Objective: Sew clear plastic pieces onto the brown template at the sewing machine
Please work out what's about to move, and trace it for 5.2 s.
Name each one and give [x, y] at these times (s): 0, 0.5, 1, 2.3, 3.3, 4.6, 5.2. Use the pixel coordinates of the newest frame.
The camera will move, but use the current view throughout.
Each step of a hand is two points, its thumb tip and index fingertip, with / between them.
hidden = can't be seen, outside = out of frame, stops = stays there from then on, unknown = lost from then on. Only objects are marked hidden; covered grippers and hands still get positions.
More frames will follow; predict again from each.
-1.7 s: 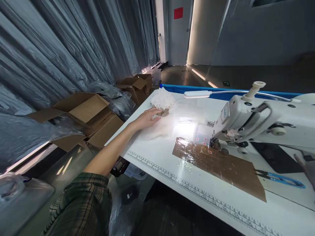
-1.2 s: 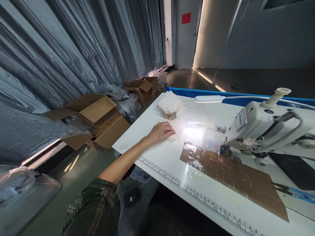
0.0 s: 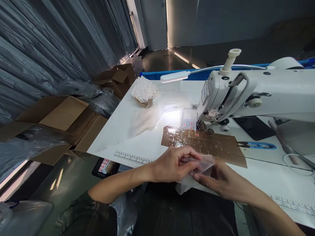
sheer translucent piece: [196, 172] [185, 136] [189, 134] [185, 138] [192, 139] [189, 140] [189, 140]
left hand: [200, 163]/[200, 160] [184, 117]/[182, 114] [189, 123]/[190, 126] [192, 144]/[197, 138] [192, 140]/[192, 141] [193, 136]/[189, 137] [193, 135]/[193, 132]
right hand: [195, 175]/[189, 169] [199, 136]/[199, 139] [201, 135]/[200, 137] [197, 145]/[191, 141] [203, 139]/[194, 132] [204, 146]/[195, 142] [203, 145]/[195, 142]

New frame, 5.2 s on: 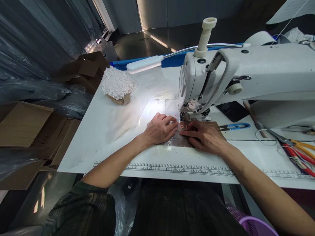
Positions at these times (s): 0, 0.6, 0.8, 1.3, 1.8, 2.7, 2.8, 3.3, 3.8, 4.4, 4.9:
sheer translucent piece: [174, 134] [174, 129] [173, 127] [174, 127] [174, 127] [176, 132] [177, 132] [176, 131] [176, 130] [175, 127] [172, 122]
left hand: [177, 129]/[177, 125] [179, 126]/[180, 121] [179, 127]/[180, 119] [178, 127]/[180, 120] [180, 128]/[180, 121] [177, 133]/[178, 134] [176, 134]/[178, 134] [177, 135]/[176, 136] [176, 134]/[179, 130] [178, 133]/[180, 126] [178, 132]/[180, 123]
right hand: [188, 137]/[181, 135] [187, 134]/[181, 130] [187, 134]/[180, 130] [188, 134]/[181, 130] [188, 134]/[180, 129] [188, 133]/[181, 127] [189, 133]/[180, 127] [188, 134]/[181, 129] [187, 131]/[181, 124] [187, 130]/[183, 123] [193, 123]/[188, 125]

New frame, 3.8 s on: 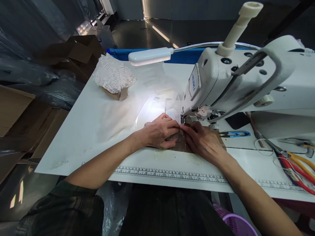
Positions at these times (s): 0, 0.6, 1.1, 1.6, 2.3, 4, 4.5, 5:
sheer translucent piece: [176, 133] [174, 129] [172, 124] [171, 122] [170, 120] hidden hidden hidden
sheer translucent piece: hidden hidden hidden hidden hidden [127, 120] [154, 141] [167, 149]
left hand: [176, 138]/[179, 134] [178, 137]/[180, 129] [178, 136]/[181, 126] [178, 136]/[182, 121] [177, 128]/[182, 119] [124, 126]/[124, 121] [156, 147]/[156, 146] [163, 153]/[164, 146]
right hand: [187, 135]/[181, 127] [187, 134]/[183, 126] [195, 128]/[189, 129] [197, 129]/[196, 126] [201, 124]/[201, 124] unknown

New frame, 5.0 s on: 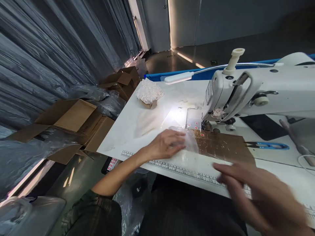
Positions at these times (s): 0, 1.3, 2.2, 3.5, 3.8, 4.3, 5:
sheer translucent piece: [187, 146] [193, 141] [189, 139] [192, 139] [185, 135] [194, 139] [195, 140]
left hand: [183, 148]/[185, 143] [188, 133]/[186, 135] [175, 125]/[179, 120] [193, 128]/[191, 130] [198, 122]/[200, 118] [193, 144]/[192, 144] [194, 140]/[194, 142]
right hand: [213, 181]/[204, 169] [213, 151]/[206, 147] [207, 134]/[208, 131] [199, 141]/[199, 147] [202, 138]/[200, 135] [208, 139]/[200, 133] [209, 141]/[201, 135]

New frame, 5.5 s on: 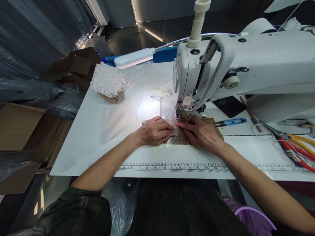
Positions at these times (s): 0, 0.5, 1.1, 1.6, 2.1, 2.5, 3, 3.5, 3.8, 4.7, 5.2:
sheer translucent piece: [174, 132] [171, 132] [171, 131] [171, 132] [172, 130] [171, 125] [172, 123] [171, 123] [172, 123] [171, 123] [173, 130]
left hand: [171, 135]/[172, 136] [171, 136]/[172, 137] [172, 137]/[172, 125] [172, 138]/[174, 123] [175, 131]/[174, 121] [175, 127]/[176, 115] [175, 127]/[177, 116] [175, 127]/[178, 116] [174, 127]/[177, 116] [175, 127]/[177, 116] [174, 133]/[173, 131]
right hand: [184, 130]/[176, 124] [186, 137]/[176, 132] [185, 138]/[176, 133] [185, 137]/[176, 132] [184, 136]/[175, 132] [185, 132]/[176, 128] stops

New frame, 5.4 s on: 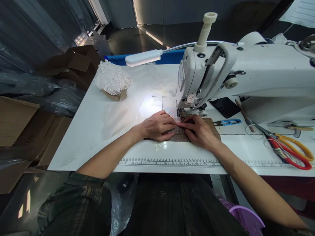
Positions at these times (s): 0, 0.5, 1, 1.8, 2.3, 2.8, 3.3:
sheer translucent piece: [174, 128] [173, 128] [173, 127] [171, 124] [170, 121] [169, 120] [168, 113]
left hand: [175, 134]/[176, 131] [173, 136]/[175, 132] [171, 135]/[176, 131] [173, 130]/[177, 122] [174, 129]/[178, 117] [174, 129]/[177, 114] [173, 120]/[176, 113]
right hand: [185, 130]/[178, 125] [185, 131]/[177, 125] [185, 130]/[177, 124] [183, 126]/[178, 120] [191, 121]/[185, 119] unknown

